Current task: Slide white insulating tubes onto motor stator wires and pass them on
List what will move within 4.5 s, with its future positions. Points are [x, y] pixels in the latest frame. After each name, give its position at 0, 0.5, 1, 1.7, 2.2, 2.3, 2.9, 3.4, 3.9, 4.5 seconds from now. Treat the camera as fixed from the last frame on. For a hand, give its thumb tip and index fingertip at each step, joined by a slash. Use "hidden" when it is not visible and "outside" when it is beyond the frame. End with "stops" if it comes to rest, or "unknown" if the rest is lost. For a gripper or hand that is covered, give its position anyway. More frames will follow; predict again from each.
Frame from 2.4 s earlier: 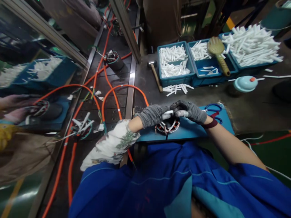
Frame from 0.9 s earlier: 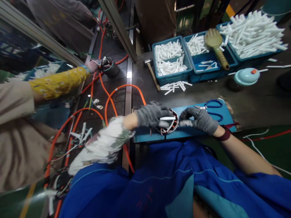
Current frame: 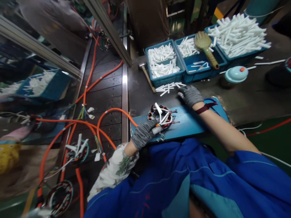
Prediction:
white insulating tube: [181, 87] [180, 110] [172, 110] [188, 110] [178, 106] [179, 107] [181, 105] [187, 125] [173, 124] [171, 126]
left hand: [159, 127]/[159, 120] [157, 127]/[157, 121] [156, 127]/[160, 121] [158, 126]/[159, 121] [158, 127]/[159, 121] [159, 127]/[160, 121] [159, 127]/[158, 118] [165, 129]/[166, 124] [163, 130]/[166, 125] [165, 128]/[167, 124]
right hand: [178, 94]/[178, 92] [184, 109]/[182, 108] [175, 111]/[170, 109] [186, 110]/[184, 109] [170, 111]/[176, 112] [171, 111]/[176, 112] [175, 106]/[177, 104] [188, 124]/[184, 124] [180, 127]/[173, 125] [170, 126]/[168, 129]

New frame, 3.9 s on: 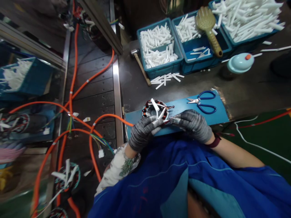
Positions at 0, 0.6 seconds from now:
right hand: [176, 124]/[169, 122] [166, 123]/[164, 125]

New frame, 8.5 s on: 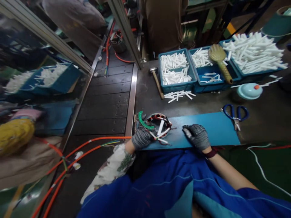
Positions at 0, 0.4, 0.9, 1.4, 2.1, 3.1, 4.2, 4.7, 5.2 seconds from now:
motor stator with green circuit board and orange cable: hidden [163, 131] [164, 131] [163, 134] [164, 134] [162, 126] [160, 125] [160, 123] hidden
white insulating tube: hidden hidden hidden hidden hidden [175, 98] [180, 114] [171, 118] [172, 119]
right hand: [184, 129]/[183, 127] [185, 128]/[183, 126] [174, 127]/[166, 127] [165, 135]/[165, 131] [172, 133]/[168, 128] [177, 99]/[176, 97] [181, 119]/[177, 114] [172, 119]/[184, 129] [171, 115]/[180, 127]

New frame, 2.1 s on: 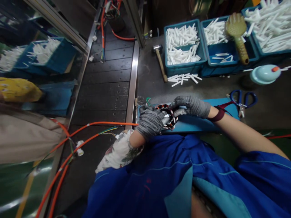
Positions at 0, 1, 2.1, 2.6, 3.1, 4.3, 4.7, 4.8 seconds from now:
motor stator with green circuit board and orange cable: [165, 117] [163, 109] [161, 109] [161, 108] hidden [161, 108] stops
white insulating tube: hidden [179, 82] [183, 97] [173, 101] [174, 102] [179, 104] stops
white insulating tube: hidden hidden hidden hidden hidden [182, 117] [179, 118] [175, 118]
left hand: [166, 117]/[164, 114] [176, 117]/[163, 99] [158, 122]/[162, 115] [158, 121]/[160, 117] unknown
right hand: [173, 115]/[169, 111] [181, 83]/[179, 81] [184, 101]/[180, 98] [174, 101]/[186, 112] [173, 97]/[182, 111] [185, 120]/[180, 115] [179, 116]/[176, 119] [176, 118]/[172, 119]

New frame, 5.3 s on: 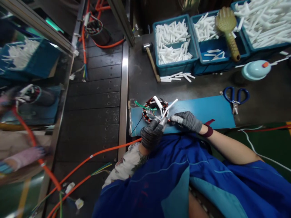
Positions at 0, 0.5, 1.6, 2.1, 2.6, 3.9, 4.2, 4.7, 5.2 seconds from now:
white insulating tube: [171, 120] [180, 116] [173, 120] [188, 114] [173, 133] hidden [181, 128] [185, 129] [192, 115]
left hand: [162, 124]/[164, 120] [162, 123]/[164, 117] [162, 123]/[163, 118] [162, 123]/[163, 119] [162, 125]/[163, 119] [159, 127]/[164, 118] [159, 127]/[164, 118] [156, 130]/[154, 121] [157, 128]/[156, 120]
right hand: [170, 118]/[174, 126] [180, 118]/[174, 114] [168, 123]/[167, 122] [181, 118]/[179, 113] [171, 132]/[168, 128] unknown

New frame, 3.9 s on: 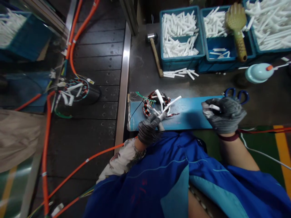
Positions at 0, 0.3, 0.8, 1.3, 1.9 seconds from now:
white insulating tube: [176, 101] [175, 100] [175, 100] [175, 100] [169, 103]
white insulating tube: hidden [182, 125] [187, 126] [195, 113] [191, 85]
left hand: [159, 122]/[164, 114] [158, 123]/[165, 114] [156, 125]/[155, 116] [156, 124]/[156, 115] [155, 123]/[156, 114]

